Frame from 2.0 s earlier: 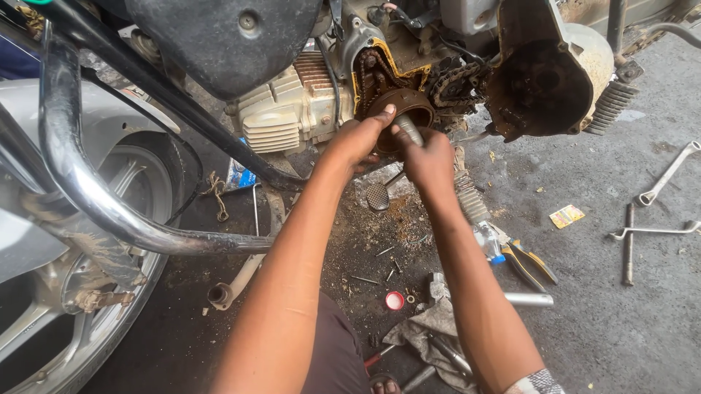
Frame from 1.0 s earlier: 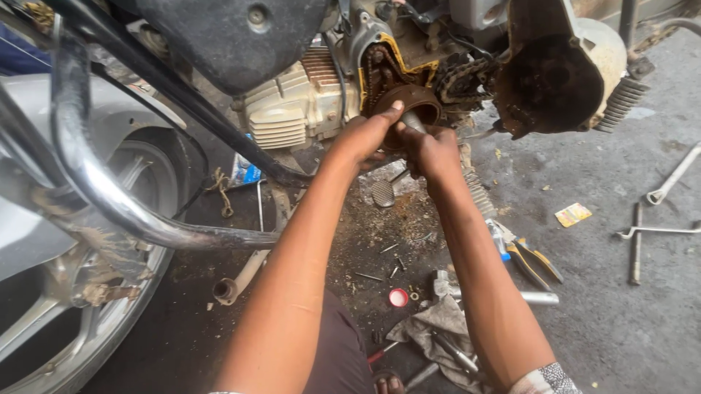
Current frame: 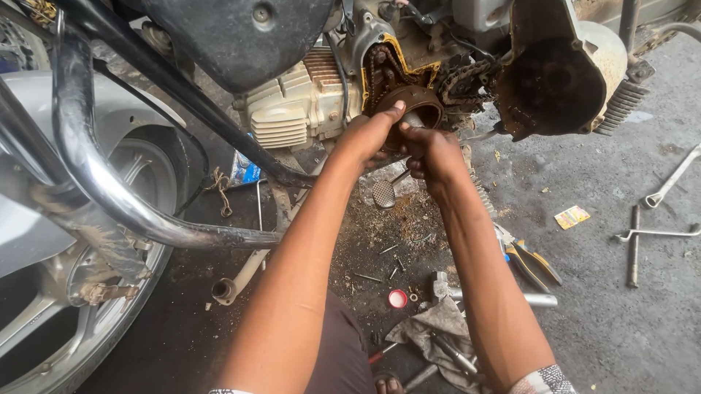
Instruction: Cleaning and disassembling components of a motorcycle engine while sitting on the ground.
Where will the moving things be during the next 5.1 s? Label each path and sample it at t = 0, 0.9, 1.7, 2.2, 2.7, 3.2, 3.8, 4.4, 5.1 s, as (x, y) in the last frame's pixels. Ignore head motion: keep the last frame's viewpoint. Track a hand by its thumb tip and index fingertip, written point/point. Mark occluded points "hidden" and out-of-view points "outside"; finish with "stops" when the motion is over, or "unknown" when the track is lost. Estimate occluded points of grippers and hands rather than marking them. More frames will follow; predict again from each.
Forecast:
cylindrical metal flywheel puller: (414, 125) (414, 138) (415, 275) (451, 293) (503, 222) (604, 205) (562, 210) (462, 207) (379, 228)
dirty cloth rag: (434, 334) (434, 334) (434, 334) (429, 343) (422, 311) (467, 294) (494, 232) (380, 225) (337, 185)
left hand: (401, 104)/(393, 133) (401, 93)/(406, 124) (400, 104)/(379, 121) (410, 101)/(386, 126) (452, 258)/(463, 203) (479, 178)/(481, 164) (474, 146)/(512, 150) (378, 128)/(381, 103) (301, 115)/(341, 121)
right hand: (404, 125)/(407, 138) (407, 121)/(392, 135) (402, 286)/(416, 282) (442, 302)/(459, 308) (475, 247)/(486, 231) (531, 205)/(566, 200) (498, 207)/(524, 195) (446, 216)/(446, 192) (358, 255)/(363, 232)

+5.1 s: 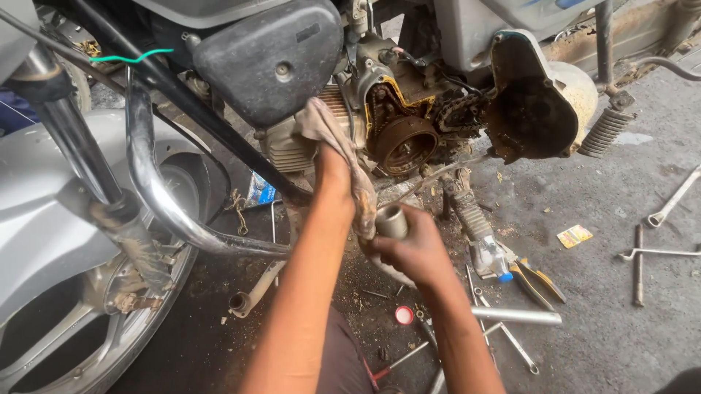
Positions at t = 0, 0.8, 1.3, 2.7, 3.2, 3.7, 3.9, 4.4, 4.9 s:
cylindrical metal flywheel puller: (391, 222) (414, 211) (425, 155) (415, 133) (416, 134) (417, 132) (419, 135) (415, 134) (423, 155)
dirty cloth rag: (353, 175) (388, 172) (390, 181) (393, 163) (395, 161) (396, 162) (398, 159) (395, 166) (403, 176)
left hand: (317, 119)/(353, 125) (366, 118)/(373, 129) (383, 127)/(393, 130) (383, 119)/(396, 127) (388, 119)/(400, 126) (389, 116)/(402, 123) (391, 115)/(405, 124) (383, 126)/(400, 126) (388, 119)/(404, 120)
right hand: (371, 248)/(376, 227) (390, 223)/(404, 210) (420, 173)/(428, 153) (402, 135)/(413, 136) (403, 145)/(427, 127) (414, 130)/(410, 138) (421, 127)/(411, 148) (401, 140)/(402, 141) (420, 132)/(412, 153)

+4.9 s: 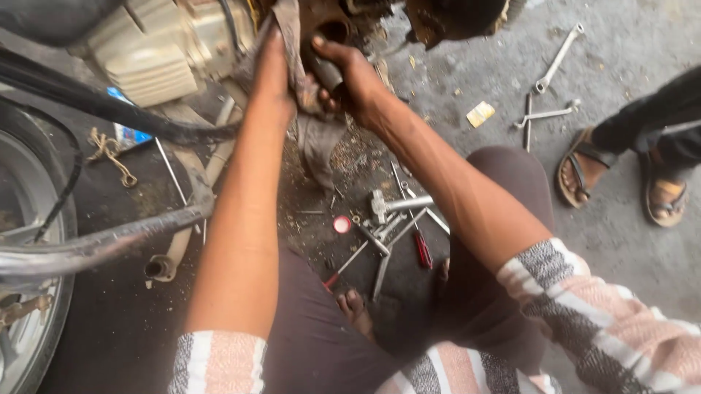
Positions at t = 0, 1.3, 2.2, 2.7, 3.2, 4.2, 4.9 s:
cylindrical metal flywheel puller: (324, 68) (336, 61) stops
dirty cloth rag: (308, 98) (275, 114) (416, 126) (276, 121) (292, 85) (303, 86) (301, 77)
T-wrench with red crossbar: (344, 267) (342, 274) outside hidden hidden hidden hidden
small silver spanner: (391, 227) (391, 227) (391, 227) (391, 227) (391, 227) (396, 227) (412, 184)
left hand: (276, 25)/(298, 25) (271, 19)/(270, 27) (273, 13)/(267, 14) (279, 34)/(263, 36) (278, 7)/outside (295, 22)/(293, 18) (287, 18)/(278, 31)
right hand: (317, 38)/(313, 68) (343, 274)/(354, 266) (503, 118)/(514, 96) (466, 118)/(470, 103) (460, 172)/(459, 164) (399, 228)/(405, 234) (413, 174)/(416, 185)

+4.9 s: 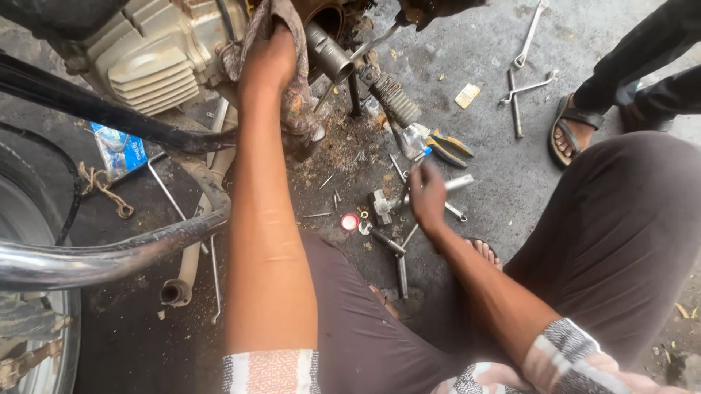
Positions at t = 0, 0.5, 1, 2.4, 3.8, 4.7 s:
cylindrical metal flywheel puller: (329, 53) (329, 53) (329, 53) (322, 37) (325, 44) (326, 43)
dirty cloth rag: (296, 82) (292, 97) (310, 86) (291, 66) stops
left hand: (279, 24)/(268, 40) (278, 36)/(268, 47) (300, 20)/(300, 30) (276, 31)/(291, 38) (272, 28)/(301, 39) (273, 31)/(302, 43)
right hand: (414, 169)/(418, 179) outside outside (324, 69)/(327, 27) (318, 36)/(319, 65) (321, 35)/(322, 58)

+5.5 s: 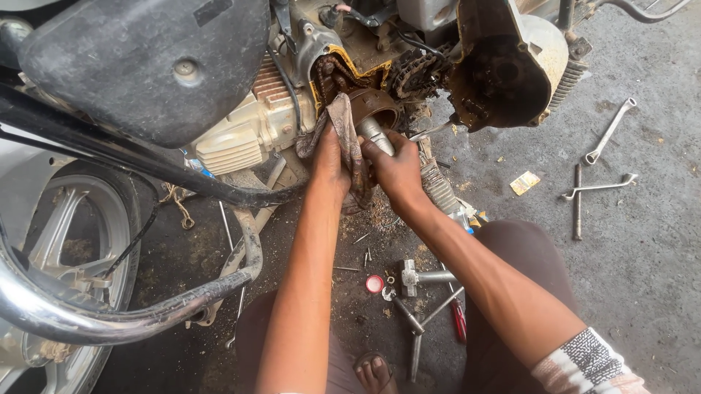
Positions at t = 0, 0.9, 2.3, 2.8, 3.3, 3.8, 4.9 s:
right hand: (361, 143)/(370, 138) (365, 136)/(370, 145) (361, 155)/(378, 135) (363, 149)/(382, 119) (360, 146)/(376, 126) (360, 149)/(374, 128) (361, 137)/(368, 134)

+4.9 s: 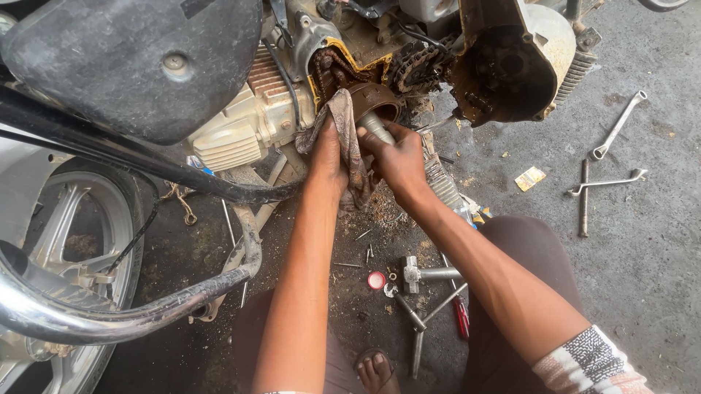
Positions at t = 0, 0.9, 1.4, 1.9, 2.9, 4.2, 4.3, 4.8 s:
right hand: (361, 132)/(369, 128) (369, 125)/(365, 136) (369, 123)/(365, 138) (369, 120)/(366, 143) (367, 121)/(364, 132) (359, 133)/(364, 135) (362, 146)/(370, 133) (372, 120)/(369, 132)

